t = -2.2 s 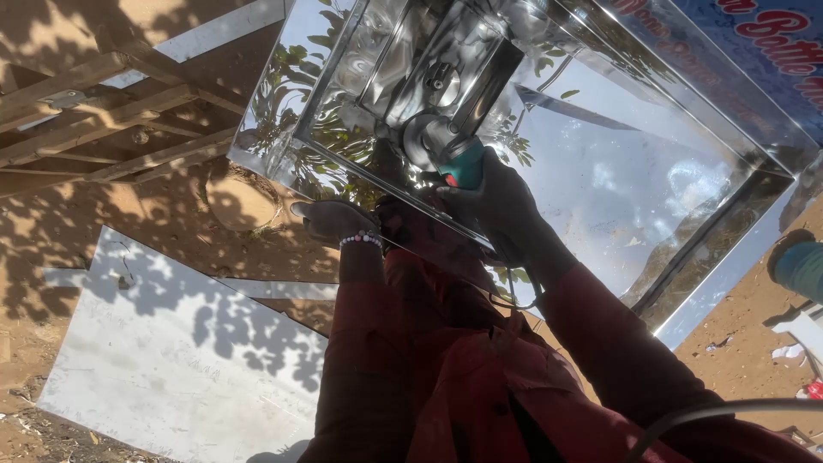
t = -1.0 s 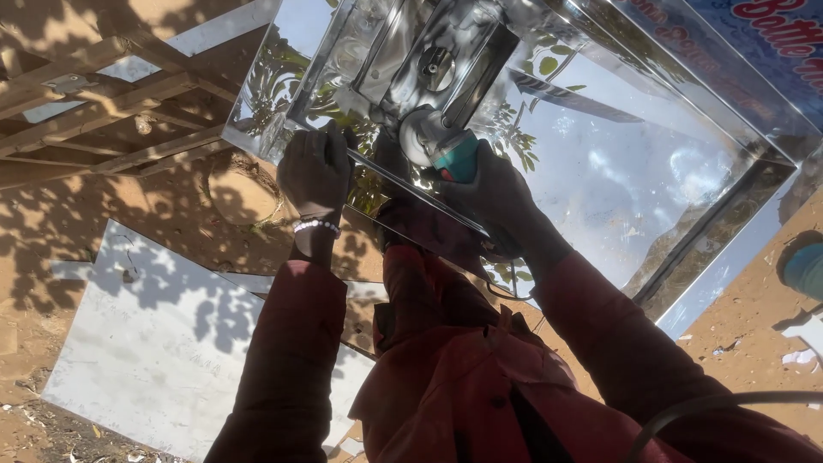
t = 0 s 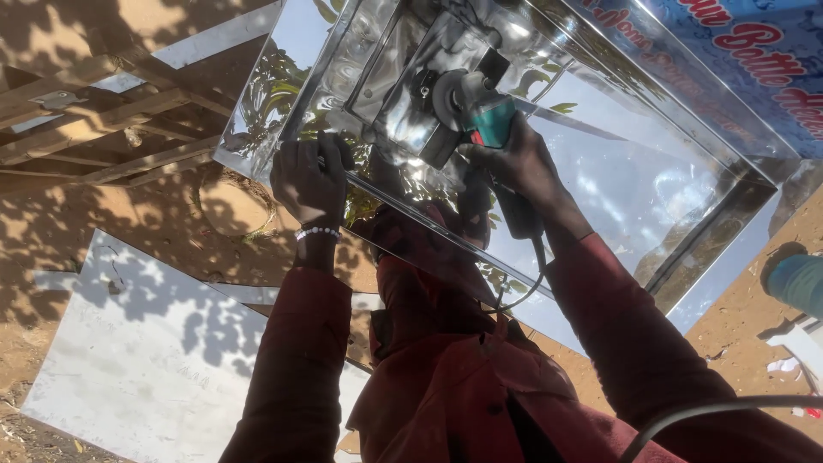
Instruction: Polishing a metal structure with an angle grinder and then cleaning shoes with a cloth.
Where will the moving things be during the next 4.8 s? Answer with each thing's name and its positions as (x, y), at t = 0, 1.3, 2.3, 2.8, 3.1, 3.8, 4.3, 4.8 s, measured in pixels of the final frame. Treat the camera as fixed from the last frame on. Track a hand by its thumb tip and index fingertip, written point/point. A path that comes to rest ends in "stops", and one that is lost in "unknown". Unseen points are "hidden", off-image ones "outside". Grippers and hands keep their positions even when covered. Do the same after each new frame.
teal corded angle grinder: (492, 125) (513, 73) (503, 93) (490, 105) (505, 84) (494, 111) (486, 137) (480, 148)
right hand: (463, 148)/(480, 117) (484, 96)/(510, 56) (529, 106)/(505, 85) (520, 73)/(488, 112) (480, 110)/(507, 70) (465, 130)/(501, 110) (465, 164)/(504, 129) (450, 175)/(485, 149)

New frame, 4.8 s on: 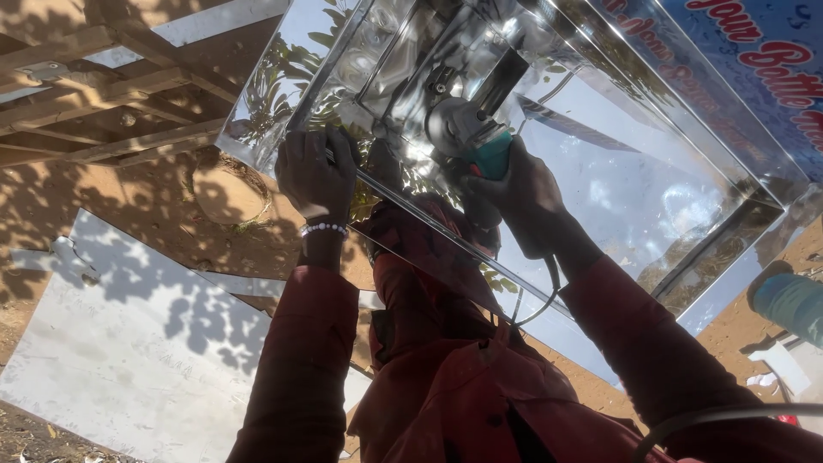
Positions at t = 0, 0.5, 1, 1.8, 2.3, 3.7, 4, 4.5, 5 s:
teal corded angle grinder: (490, 156) (507, 142) (535, 75) (517, 112) (503, 96) (511, 44) (471, 88) (501, 35) (514, 30)
right hand: (458, 181)/(494, 156) (475, 160)/(513, 134) (505, 102)/(537, 65) (487, 137)/(510, 101) (473, 119)/(503, 81) (471, 77)/(491, 47) (448, 117)/(461, 75) (473, 71)/(488, 27) (484, 67)/(509, 29)

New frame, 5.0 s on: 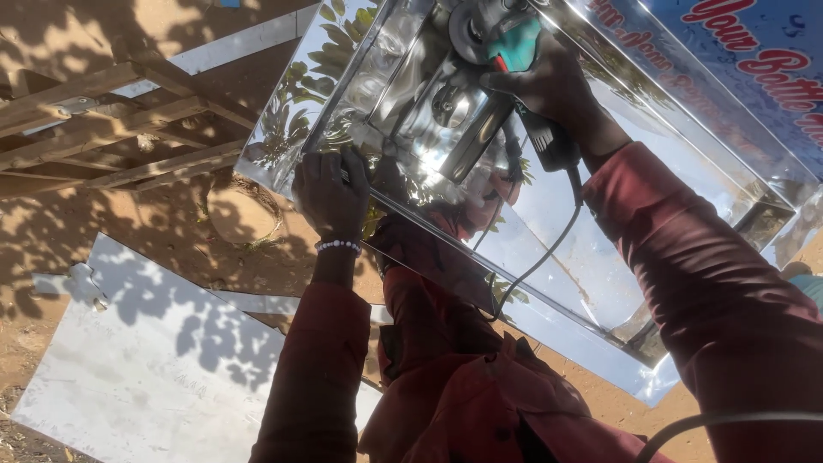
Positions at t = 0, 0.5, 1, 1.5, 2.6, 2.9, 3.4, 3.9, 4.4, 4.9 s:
teal corded angle grinder: (517, 49) (480, 27) (516, 44) (488, 28) (513, 73) (516, 85) (494, 51) (518, 105) (476, 97) (471, 90)
right hand: (489, 85)/(512, 48) (459, 62)/(483, 21) (492, 82)/(505, 43) (456, 59)/(480, 15) (479, 96)/(503, 74) (480, 105)/(509, 67) (461, 80)/(480, 46) (487, 116)/(512, 77) (456, 127)/(470, 77) (449, 124)/(464, 93)

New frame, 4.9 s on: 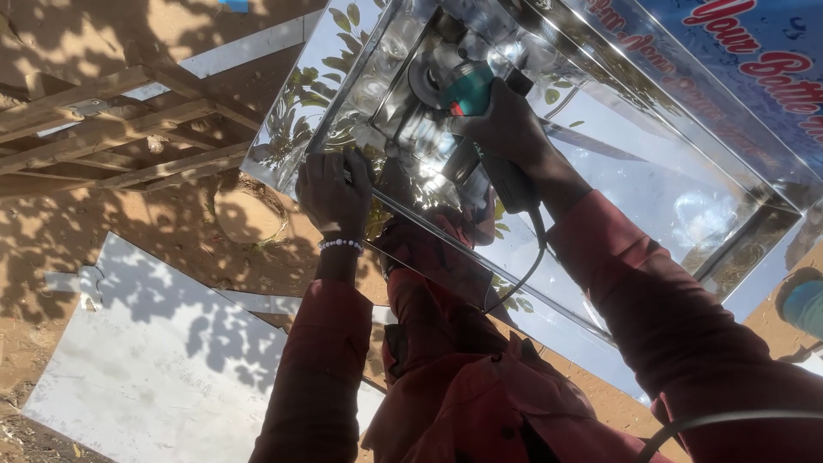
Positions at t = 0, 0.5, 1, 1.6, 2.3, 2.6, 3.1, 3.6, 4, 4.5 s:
teal corded angle grinder: (472, 94) (513, 79) (480, 98) (493, 84) (497, 91) (487, 94) (489, 90) (515, 100) (515, 112) (525, 107)
right hand: (450, 127)/(465, 96) (491, 110)/(529, 63) (467, 120)/(487, 78) (471, 110)/(502, 66) (472, 121)/(518, 50) (466, 117)/(499, 82) (473, 114)/(505, 69) (533, 97)/(522, 78) (515, 138)/(524, 108) (502, 134)/(532, 98)

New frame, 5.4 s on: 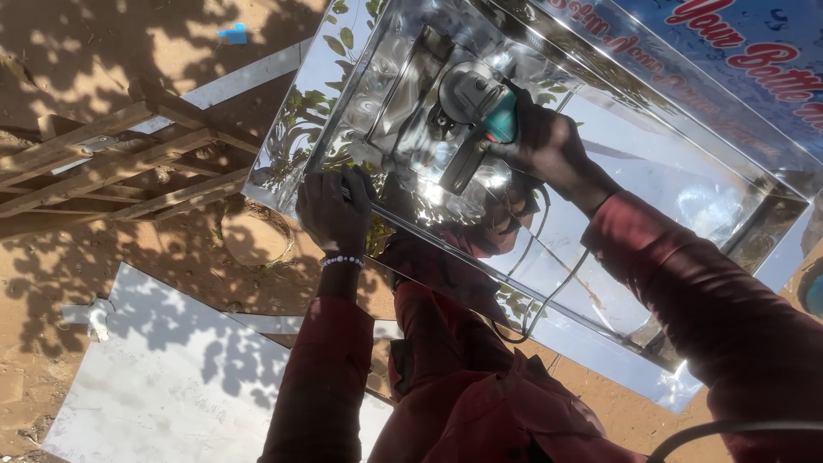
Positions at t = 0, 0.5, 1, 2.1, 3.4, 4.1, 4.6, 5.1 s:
teal corded angle grinder: (499, 120) (495, 103) (499, 84) (512, 70) (505, 79) (530, 44) (529, 45) (564, 67)
right hand: (501, 146)/(503, 111) (497, 121)/(523, 84) (472, 116)/(515, 55) (493, 99)/(535, 63) (489, 100)/(475, 91) (507, 55)/(519, 61) (506, 50)/(519, 65) (542, 74)/(552, 92)

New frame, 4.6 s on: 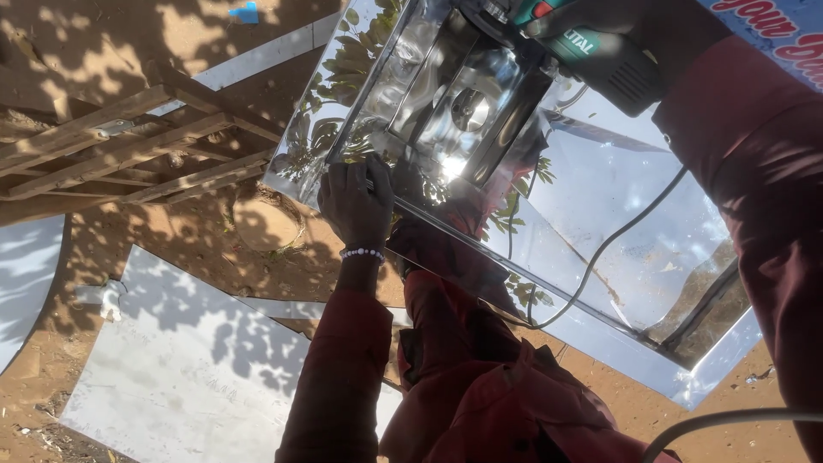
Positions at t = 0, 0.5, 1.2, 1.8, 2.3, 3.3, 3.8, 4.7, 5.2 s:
teal corded angle grinder: (559, 28) (596, 53) (576, 42) (568, 29) (562, 31) (579, 32) (575, 54) (567, 94) (494, 47)
right hand: (535, 33)/(547, 50) (573, 60)/(581, 79) (560, 49)/(559, 64) (547, 30)/(546, 46) (540, 28)/(541, 50) (558, 23)/(552, 50) unknown

